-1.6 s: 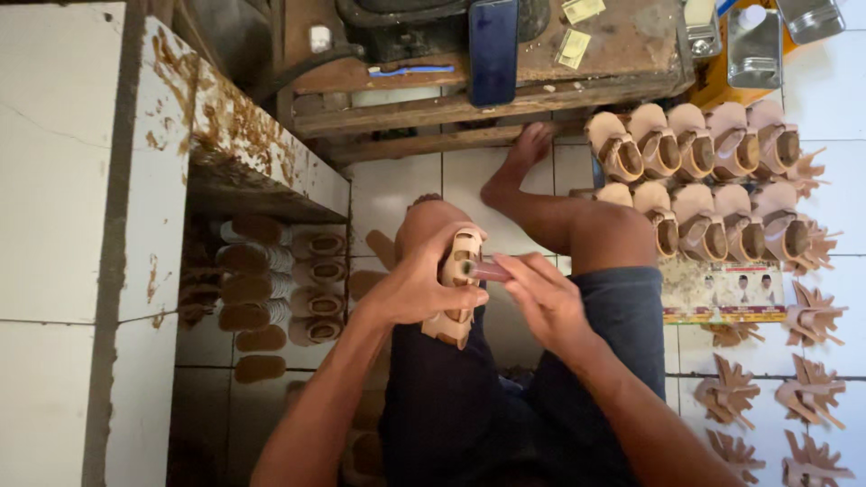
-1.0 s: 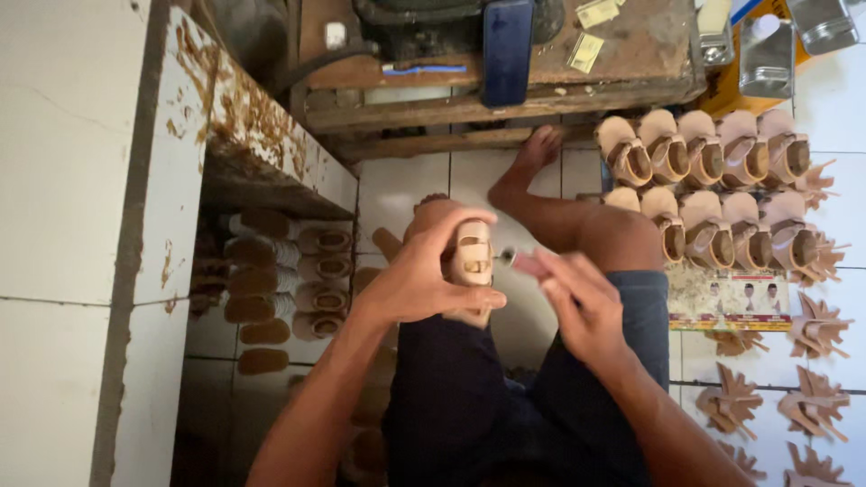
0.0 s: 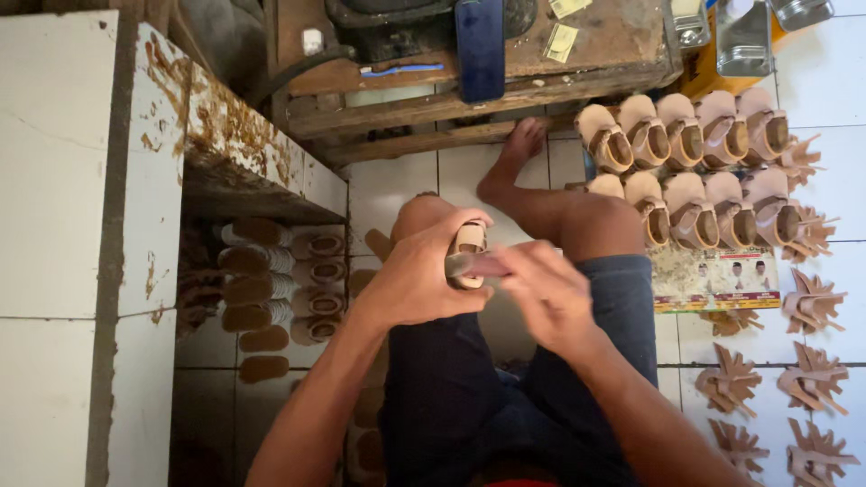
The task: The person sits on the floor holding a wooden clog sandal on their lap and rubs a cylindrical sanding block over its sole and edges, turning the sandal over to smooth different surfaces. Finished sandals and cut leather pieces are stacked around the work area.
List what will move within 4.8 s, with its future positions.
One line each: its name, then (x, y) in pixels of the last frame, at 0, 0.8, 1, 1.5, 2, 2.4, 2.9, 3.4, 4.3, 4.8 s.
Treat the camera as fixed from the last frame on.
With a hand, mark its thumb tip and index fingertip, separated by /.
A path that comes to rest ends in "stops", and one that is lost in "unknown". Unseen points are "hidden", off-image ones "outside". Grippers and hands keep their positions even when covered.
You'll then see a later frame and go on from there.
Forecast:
reddish-brown cylindrical tube tool: (478, 265) (468, 247) (507, 240) (473, 262) (488, 269) (541, 200) (496, 274) (493, 295) (512, 255) (460, 283)
tan strappy sandal: (467, 254) (458, 251) (452, 257) (465, 274) (449, 254) (548, 287) (458, 254) (459, 258) (437, 253) (428, 247)
left hand: (485, 291)/(484, 218) (473, 285)/(471, 206) (473, 288)/(472, 216) (476, 294)/(478, 228) (475, 285)/(474, 214) (561, 304)/(540, 260) (441, 236)/(461, 232) (444, 236)/(463, 236) (414, 234)/(434, 211) (420, 222)/(398, 199)
right hand: (519, 275)/(512, 246) (505, 262)/(496, 234) (518, 258)/(511, 230) (514, 277)/(506, 247) (512, 274)/(507, 247) (510, 243)/(506, 221) (518, 291)/(514, 259) (522, 300)/(519, 274) (526, 278)/(520, 247) (484, 287)/(473, 263)

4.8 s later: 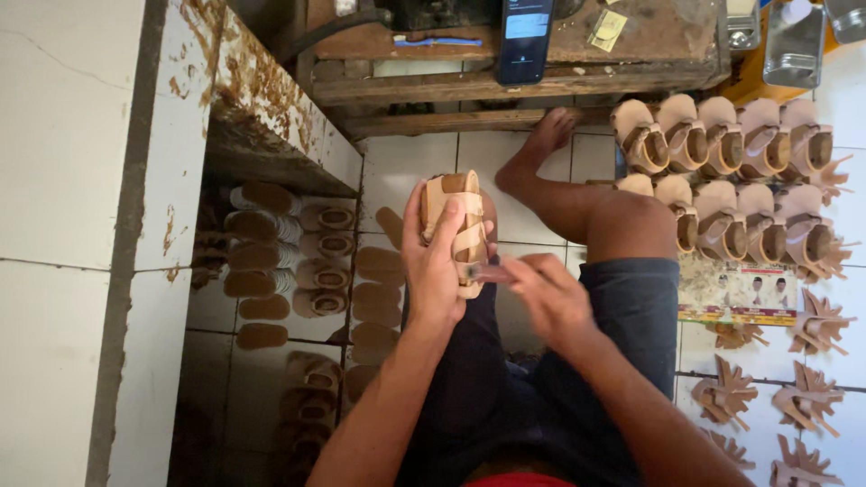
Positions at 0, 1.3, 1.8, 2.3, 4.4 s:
reddish-brown cylindrical tube tool: (487, 273) (521, 236) (477, 221) (492, 226) hidden
left hand: (454, 205)/(429, 178) (463, 208)/(450, 179) (464, 215)/(449, 180) (462, 213)/(449, 182) (328, 322)/(321, 309)
right hand: (511, 280)/(504, 254) (531, 248)/(523, 224) (520, 245)/(516, 215) (520, 240)/(515, 213) unknown

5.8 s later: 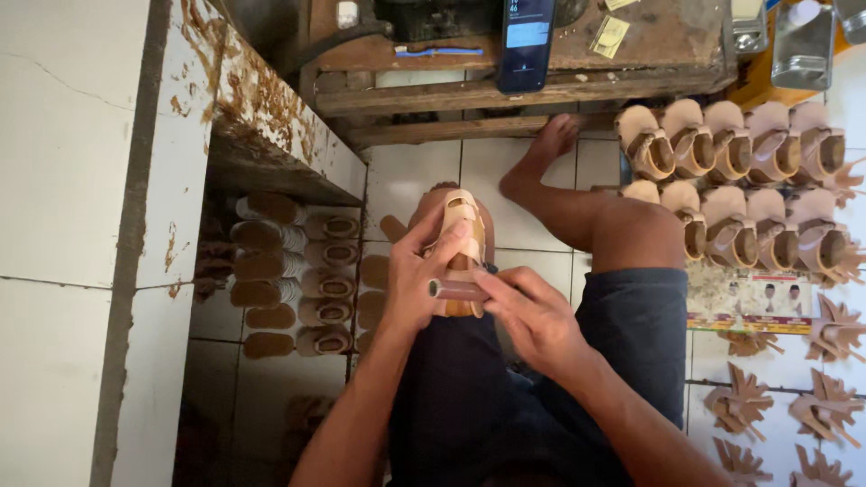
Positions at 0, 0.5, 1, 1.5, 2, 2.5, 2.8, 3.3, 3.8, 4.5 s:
reddish-brown cylindrical tube tool: (459, 289) (496, 285) (526, 279) (520, 255) (483, 246) (553, 228) (480, 255) (516, 250) (538, 249) (514, 245)
tan strappy sandal: (460, 253) (463, 257) (462, 259) (468, 258) (474, 261) (462, 264) (469, 273) (465, 272) (466, 259) (482, 237)
left hand: (461, 228)/(457, 203) (463, 235)/(459, 210) (465, 234)/(463, 211) (459, 229)/(464, 212) (463, 227)/(466, 213) (481, 280)/(476, 210) (496, 290)/(499, 221) (491, 289)/(499, 229) (494, 284)/(497, 210) (500, 278)/(508, 217)
right hand: (498, 305)/(487, 274) (518, 297)/(509, 270) (536, 288)/(530, 258) (532, 272)/(526, 242) (518, 275)/(515, 247) (563, 260)/(556, 231) (518, 273)/(512, 242) (532, 266)/(527, 237) (546, 264)/(542, 234) (533, 260)/(528, 232)

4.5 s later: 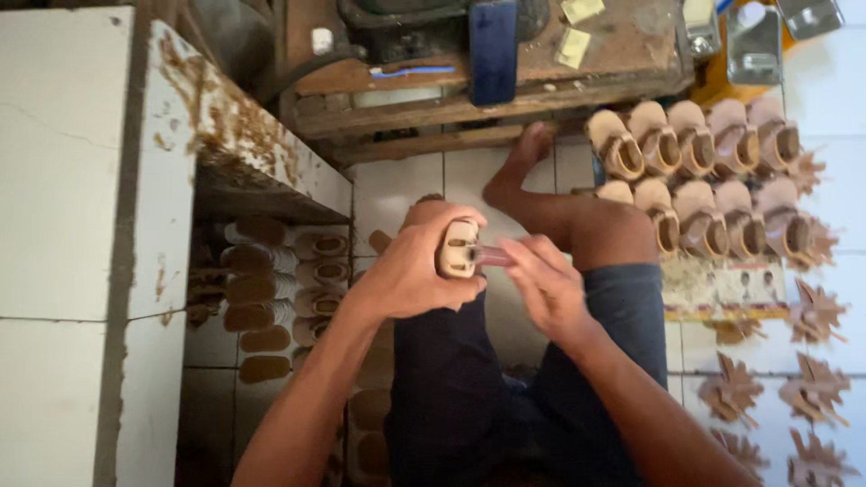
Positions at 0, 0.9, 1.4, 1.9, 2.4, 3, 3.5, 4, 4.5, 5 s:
reddish-brown cylindrical tube tool: (492, 256) (512, 255) (480, 278) (531, 206) (487, 306) (504, 289) (514, 302) (485, 273) (466, 297) (472, 296)
tan strappy sandal: (459, 252) (459, 265) (471, 285) (539, 303) (455, 270) (449, 270) (451, 272) (434, 255) stops
left hand: (480, 289)/(484, 229) (478, 292)/(483, 225) (482, 302)/(488, 240) (552, 320)/(542, 254) (433, 240)/(453, 238) (430, 235)/(451, 233) (429, 237)/(455, 235) (419, 229)/(405, 206) (432, 227)/(414, 202) (429, 231)/(417, 204)
right hand: (512, 268)/(504, 242) (519, 270)/(512, 242) (517, 294)/(511, 266) (504, 284)/(516, 244) (513, 306)/(512, 277) (523, 301)/(517, 275) (522, 308)/(518, 280) (509, 294)/(499, 265) (499, 297)/(491, 272) (495, 298)/(485, 272)

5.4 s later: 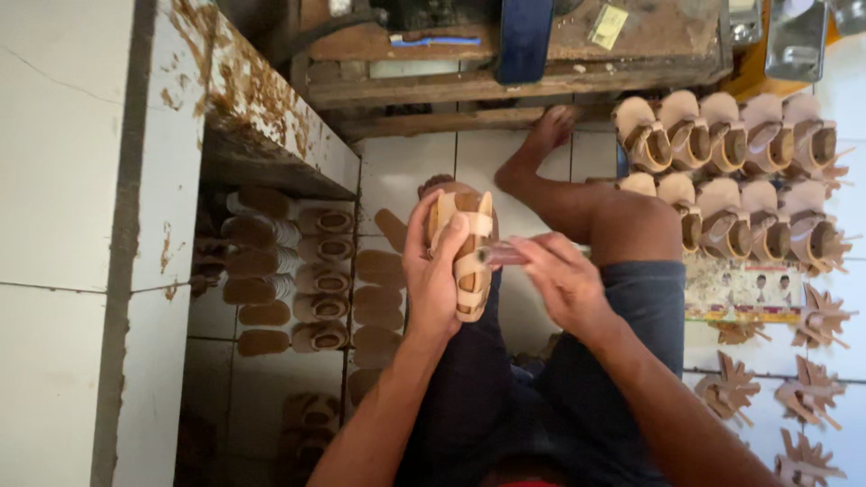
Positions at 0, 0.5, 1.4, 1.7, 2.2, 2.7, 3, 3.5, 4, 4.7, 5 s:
reddish-brown cylindrical tube tool: (505, 254) (528, 248) (482, 237) (562, 240) (604, 218) (597, 227) (593, 233) (586, 244) (535, 240) (454, 277) (480, 269)
tan strappy sandal: (464, 253) (470, 257) (474, 260) (471, 266) (301, 340) hidden hidden hidden (313, 364) stops
tan strappy sandal: (311, 410) (311, 410) (311, 410) (311, 410) hidden hidden hidden (313, 399) (441, 242) (451, 242) (453, 245)
left hand: (457, 223)/(444, 193) (468, 230)/(454, 195) (472, 236)/(455, 195) (469, 244)/(452, 202) (323, 338)/(302, 311) (351, 433)/(337, 426) (319, 385)/(314, 384) (275, 382)/(305, 358) (425, 209)/(433, 188) (459, 208)/(457, 188) (461, 210)/(458, 192)
right hand: (523, 266)/(511, 239) (538, 261)/(530, 233) (525, 254)/(521, 223) (579, 259)/(573, 234) (615, 243)/(601, 247) (632, 285)/(627, 281) (616, 283)/(615, 273) (605, 266)/(581, 269) (548, 275)/(536, 247) (504, 290)/(492, 262) (509, 282)/(499, 251)

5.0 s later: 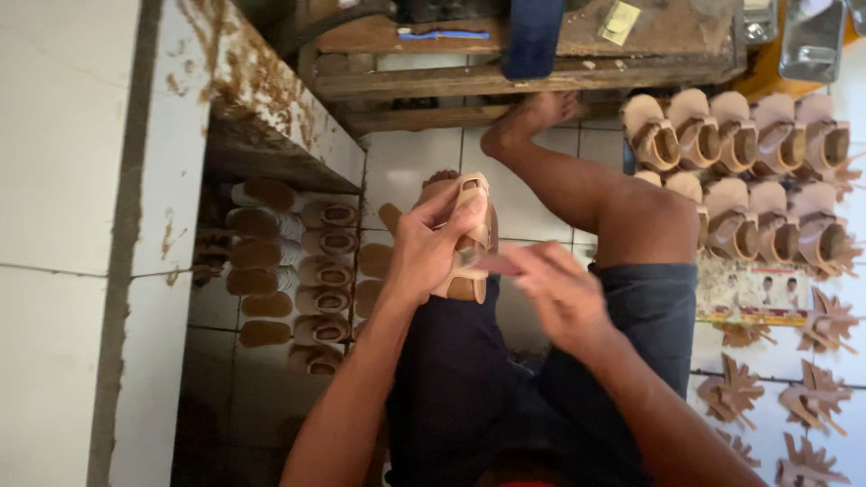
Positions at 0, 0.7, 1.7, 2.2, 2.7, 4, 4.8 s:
reddish-brown cylindrical tube tool: (492, 264) (525, 266) (478, 228) (479, 252) (480, 239) (478, 224) (485, 239)
tan strappy sandal: (465, 238) (463, 238) (473, 241) (459, 242) (467, 254) (482, 215) (477, 228)
left hand: (474, 202)/(471, 184) (465, 206)/(467, 188) (458, 199)/(473, 196) (435, 200)/(461, 208) (494, 269)/(494, 203) (495, 261)/(496, 185) (489, 271)/(495, 197)
right hand: (522, 277)/(513, 246) (537, 282)/(526, 251) (514, 262)/(507, 232) (498, 271)/(494, 242) (518, 261)/(510, 228) (523, 245)/(517, 214) (517, 252)/(509, 223)

